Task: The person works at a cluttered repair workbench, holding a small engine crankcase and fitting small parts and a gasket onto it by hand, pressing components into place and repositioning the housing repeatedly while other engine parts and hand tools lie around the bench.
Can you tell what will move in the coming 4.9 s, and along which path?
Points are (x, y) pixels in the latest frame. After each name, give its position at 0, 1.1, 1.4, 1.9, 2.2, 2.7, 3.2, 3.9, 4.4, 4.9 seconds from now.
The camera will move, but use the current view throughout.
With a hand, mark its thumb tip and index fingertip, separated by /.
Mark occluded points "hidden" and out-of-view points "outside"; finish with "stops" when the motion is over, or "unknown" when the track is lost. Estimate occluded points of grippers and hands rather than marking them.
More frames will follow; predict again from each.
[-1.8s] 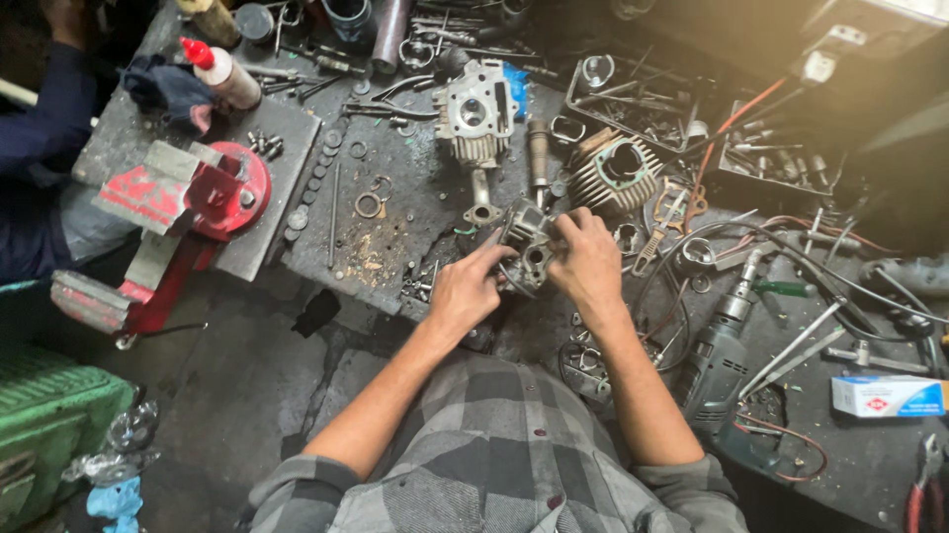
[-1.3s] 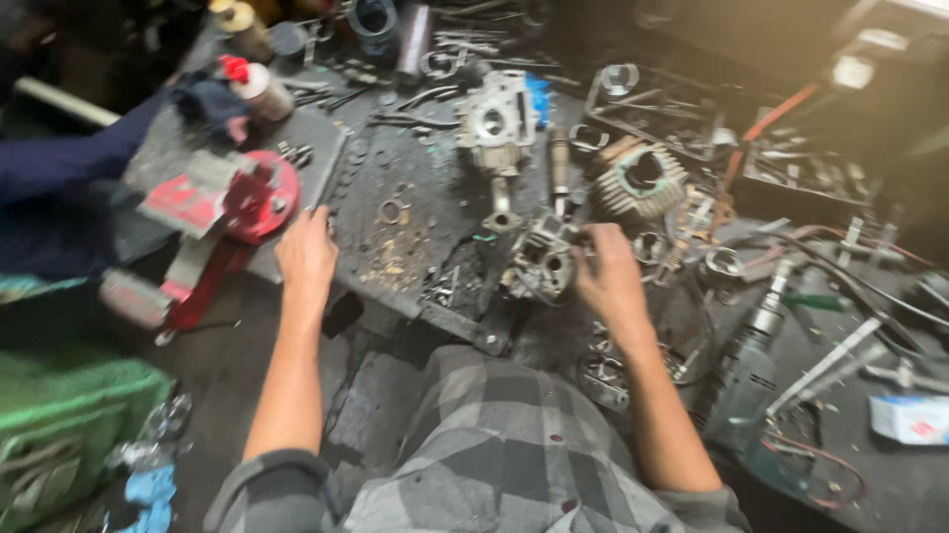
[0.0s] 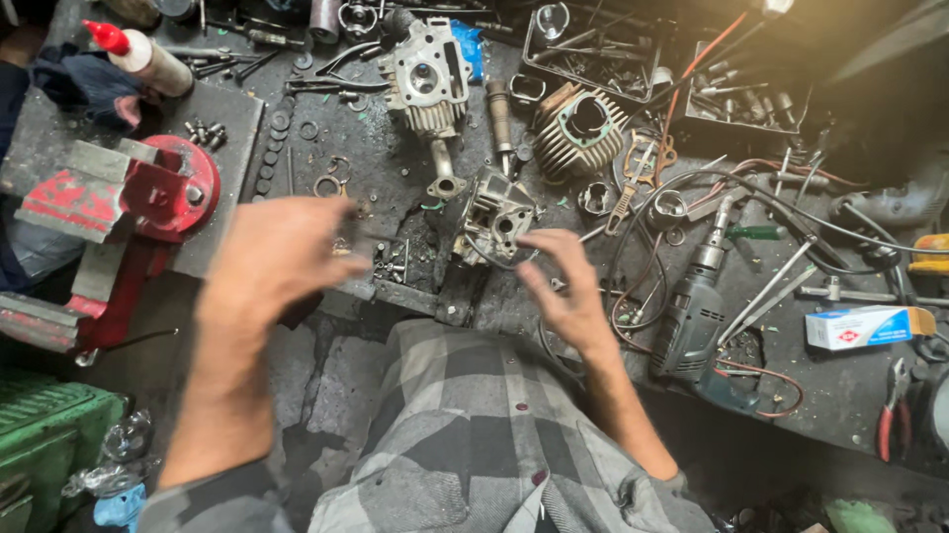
small aluminium engine housing: (495, 219) (505, 218) (512, 213) (513, 201) (511, 200) (511, 203) (511, 204) (516, 205) stops
slim steel scraping tool: hidden (582, 233) (588, 230) (600, 201) (601, 204) (568, 210) (544, 218) (567, 211) (544, 218) (609, 219)
left hand: (365, 260)/(349, 215) (508, 263)/(466, 202) (516, 264)/(471, 197) (520, 249)/(470, 177) (516, 248)/(469, 175) (514, 256)/(468, 182) (520, 260)/(471, 182) (523, 263)/(475, 185) stops
right hand: (521, 272)/(525, 243) (573, 231)/(575, 226) (578, 227)/(581, 219) (593, 209)/(593, 203) (590, 204)/(589, 199) (569, 218)/(571, 220) (559, 225)/(562, 222) (573, 225)/(573, 226) (566, 226)/(565, 221) (584, 220)/(581, 226)

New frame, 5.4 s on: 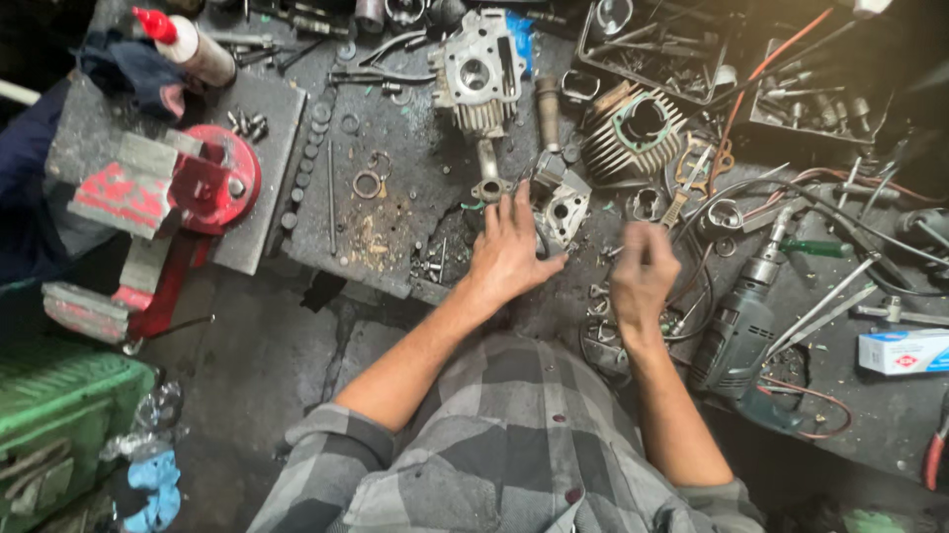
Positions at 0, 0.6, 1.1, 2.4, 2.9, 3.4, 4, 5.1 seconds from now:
slim steel scraping tool: hidden hidden (569, 234) (593, 229) hidden hidden hidden (582, 219)
right hand: (627, 228)/(622, 229) (624, 228)/(621, 233) (589, 244)/(589, 235) (603, 246)/(601, 243) (617, 246)/(613, 242) (636, 241)/(625, 247) (629, 224)/(624, 227) (586, 228)/(590, 223)

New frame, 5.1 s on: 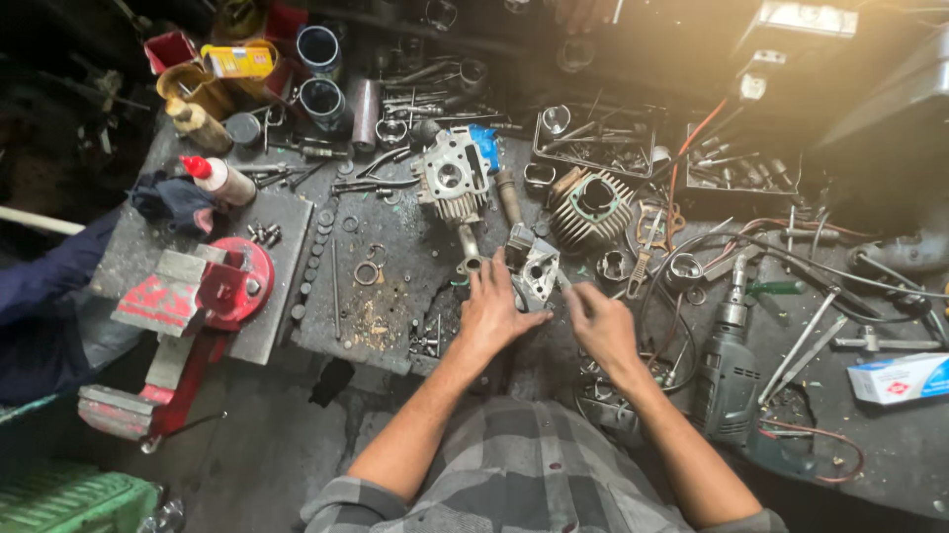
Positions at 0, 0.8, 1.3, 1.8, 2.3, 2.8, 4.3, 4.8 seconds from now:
small aluminium engine housing: (534, 266) (520, 291) (521, 291) (521, 291) (525, 285) (528, 286) stops
slim steel scraping tool: (564, 283) (553, 294) (382, 262) (361, 215) stops
flat hacksaw blade piece: (645, 253) (645, 253) (645, 253) (644, 254) (691, 303) (566, 317) (555, 319) (553, 325)
left hand: (548, 318)/(495, 247) (528, 322)/(494, 270) (394, 260)/(380, 252) (444, 254)/(442, 235) (518, 336)/(519, 276) (543, 338)/(515, 265) (540, 339)/(520, 264) (540, 343)/(537, 252)
right hand: (569, 291)/(573, 286) (569, 309)/(552, 298) (608, 312)/(594, 311) (620, 279)/(649, 264) (707, 315)/(701, 268) (578, 328)/(579, 315) (565, 315)/(574, 305) (555, 328)/(558, 315)

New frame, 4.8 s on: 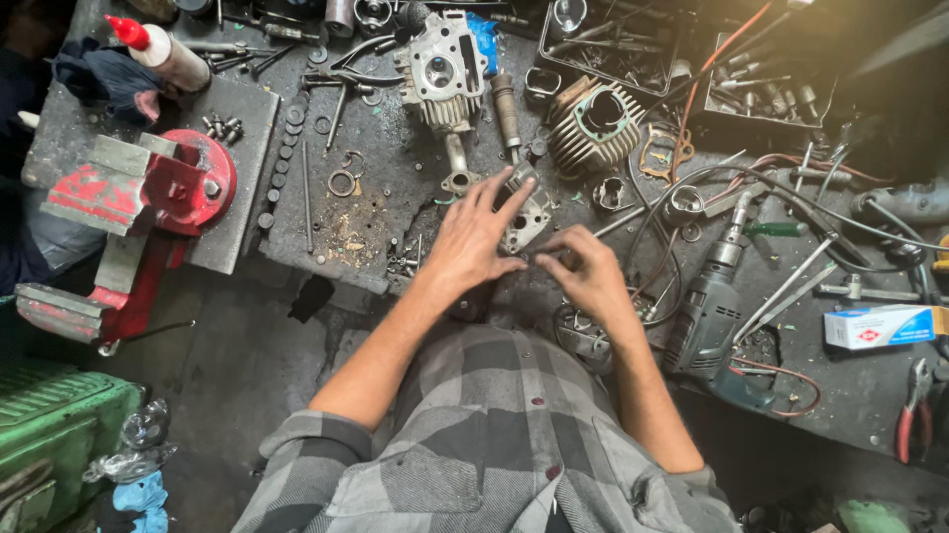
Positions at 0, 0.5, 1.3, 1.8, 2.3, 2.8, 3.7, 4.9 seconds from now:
flat hacksaw blade piece: (540, 255) (535, 247) (534, 232) (546, 228) (541, 210) (526, 246) (531, 236) (535, 238)
right hand: (540, 258)/(545, 245) (534, 249)/(540, 234) (535, 249)/(542, 237) (543, 229)/(549, 218) (543, 230)/(550, 218) (535, 250)/(547, 236) (547, 238)/(557, 231) (538, 233)/(547, 226)

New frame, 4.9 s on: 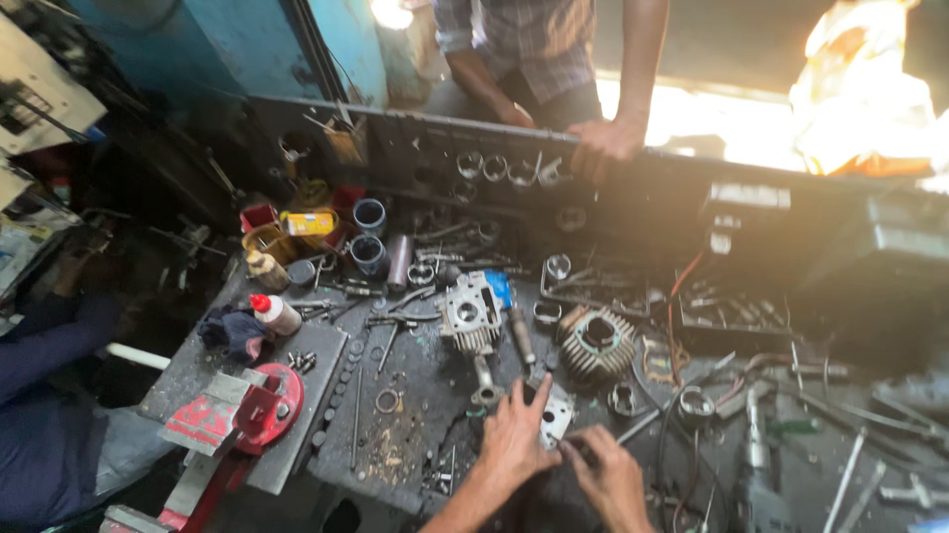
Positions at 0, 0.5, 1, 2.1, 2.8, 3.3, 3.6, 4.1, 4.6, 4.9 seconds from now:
flat hacksaw blade piece: (564, 443) (570, 449) (572, 419) (552, 422) (554, 417) (580, 419) (582, 404) (577, 402) (581, 405) (571, 415)
left hand: (556, 463)/(544, 372) (531, 474)/(549, 375) (536, 469)/(537, 375) (535, 457)/(524, 378) (544, 466)/(528, 379) (554, 473)/(529, 378) stops
right hand: (567, 438)/(575, 430) (567, 448)/(575, 441) (567, 433)/(576, 429) (552, 422)/(561, 420) (554, 423)/(564, 423) (569, 414)/(581, 417) (572, 411)/(583, 411) (571, 412)/(583, 412) (574, 409)/(582, 411) (566, 416)/(579, 416)

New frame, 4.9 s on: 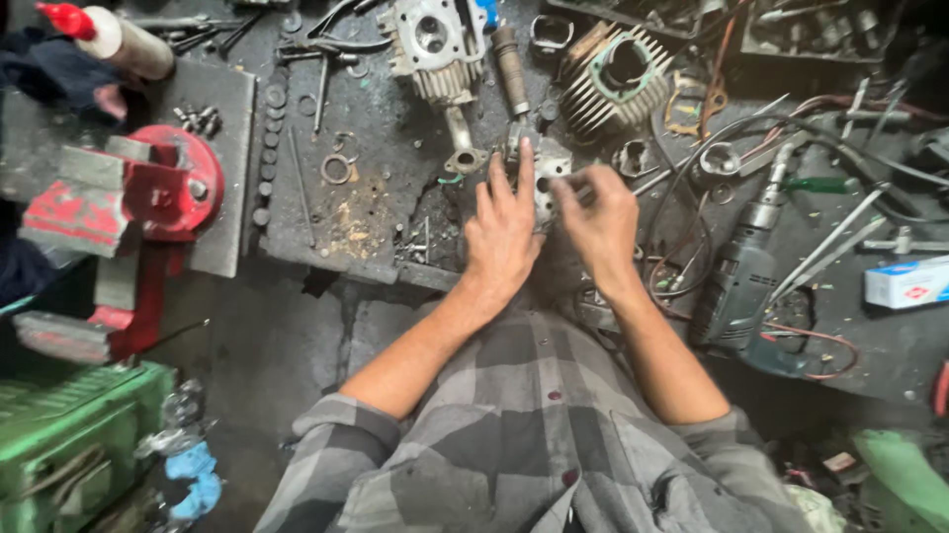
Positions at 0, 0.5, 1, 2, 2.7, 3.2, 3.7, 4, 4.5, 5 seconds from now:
flat hacksaw blade piece: (560, 182) (588, 185) (571, 178) (580, 179) (561, 195) (551, 181) (557, 195) (550, 206) (547, 207) (557, 191)
left hand: (537, 241)/(520, 141) (538, 242)/(520, 140) (535, 244)/(518, 141) (536, 243)/(518, 139) (524, 242)/(530, 141) (521, 238)/(538, 142) stops
right hand: (555, 183)/(570, 184) (591, 193)/(599, 181) (574, 183)/(585, 169) (582, 181)/(591, 171) (563, 201)/(571, 184) (559, 184)/(566, 166) (561, 197)/(562, 182) (558, 211)/(561, 191) (556, 209)/(557, 193) (557, 199)/(560, 183)

